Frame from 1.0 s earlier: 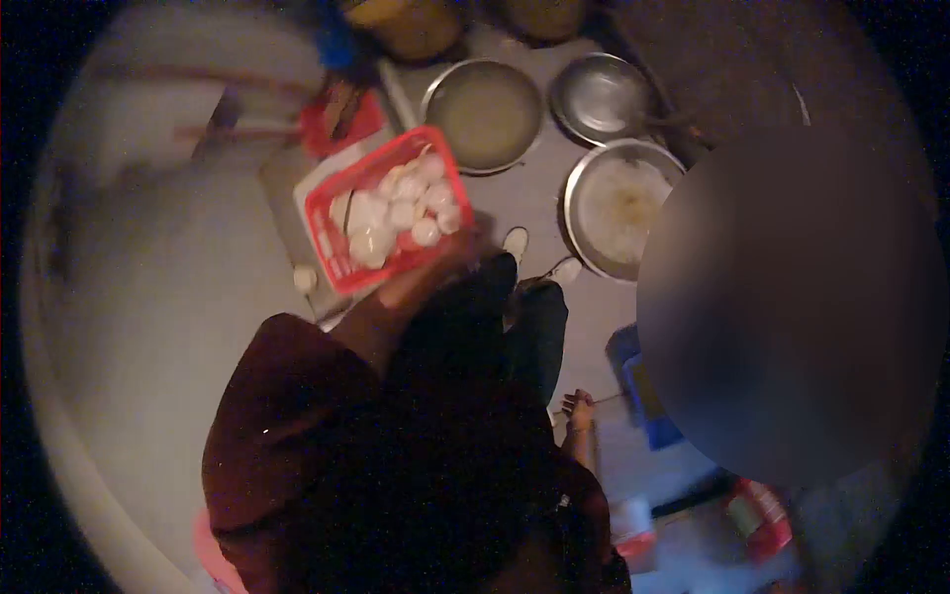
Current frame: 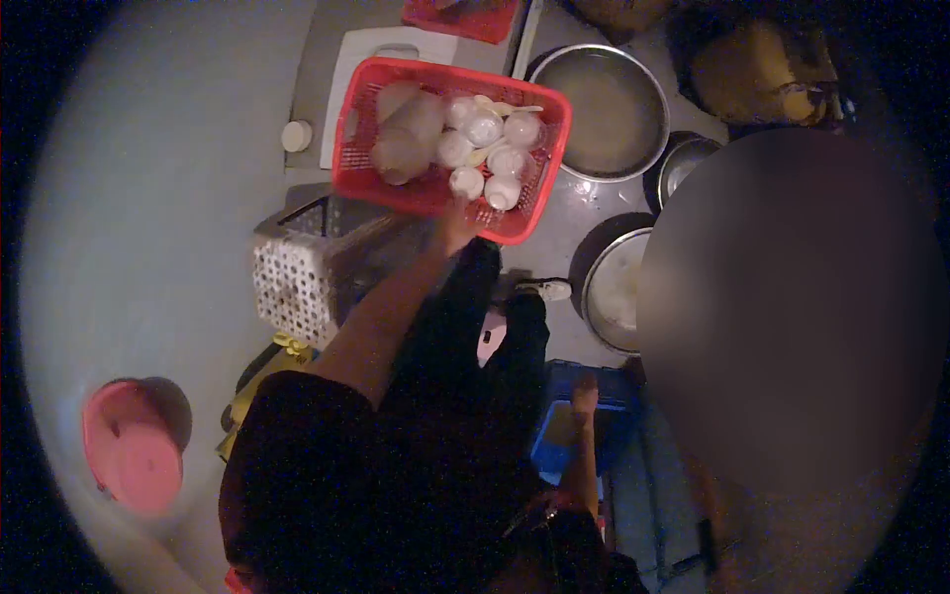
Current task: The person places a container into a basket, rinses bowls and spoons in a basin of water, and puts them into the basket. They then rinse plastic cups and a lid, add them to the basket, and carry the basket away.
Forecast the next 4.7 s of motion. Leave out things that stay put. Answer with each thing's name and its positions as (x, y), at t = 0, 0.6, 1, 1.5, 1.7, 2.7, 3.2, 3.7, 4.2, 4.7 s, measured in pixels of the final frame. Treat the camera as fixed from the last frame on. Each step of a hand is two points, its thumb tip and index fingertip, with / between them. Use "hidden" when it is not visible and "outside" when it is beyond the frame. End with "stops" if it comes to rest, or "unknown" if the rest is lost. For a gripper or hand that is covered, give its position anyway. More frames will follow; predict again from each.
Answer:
clear plastic cup: (521, 128) (521, 128) (525, 131) (519, 141) (483, 126) (512, 162) (508, 169) (498, 178) (490, 201) (489, 199)
clear plastic cup: (482, 126) (482, 126) (482, 126) (482, 126) (486, 131) (503, 154) hidden hidden hidden hidden
clear plastic cup: (462, 111) (462, 111) (462, 111) (462, 111) (462, 111) (462, 111) (458, 114) (479, 175) hidden hidden
clear plastic cup: (453, 148) (453, 148) (453, 148) (453, 148) (453, 148) (453, 148) (453, 148) (453, 148) (452, 147) (488, 183)
left hand: (488, 223)/(474, 201) (515, 171)/(498, 155) (530, 134)/(509, 113) (531, 138)/(517, 114) (494, 132)/(467, 113) (489, 136)/(487, 137) (467, 103)/(455, 95) (474, 158)/(461, 137) (451, 140)/(441, 127) (473, 165)/(475, 165)
right hand: (578, 377)/(582, 370) (560, 295)/(564, 290) (553, 287)/(557, 284) (550, 295)/(554, 293) (546, 286)/(550, 282) (524, 131)/(503, 135) (523, 152)/(518, 154) (511, 153)/(510, 158) (515, 169)/(510, 172) (514, 161)/(513, 162)

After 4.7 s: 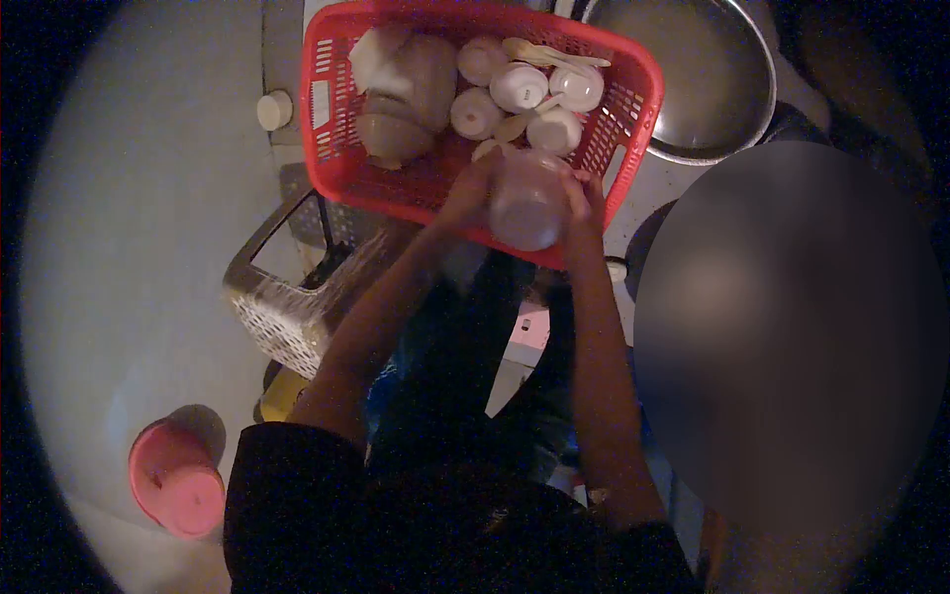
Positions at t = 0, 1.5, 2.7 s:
red plastic basket: (478, 128) (689, 346) (685, 282)
clear plastic cup: (528, 202) (604, 474) (594, 416)
left hand: (502, 167)/(506, 161) (770, 76)/(759, 62) (789, 137)/(786, 128)
right hand: (570, 174)/(566, 168) (616, 495)/(622, 482) (605, 449)/(610, 436)

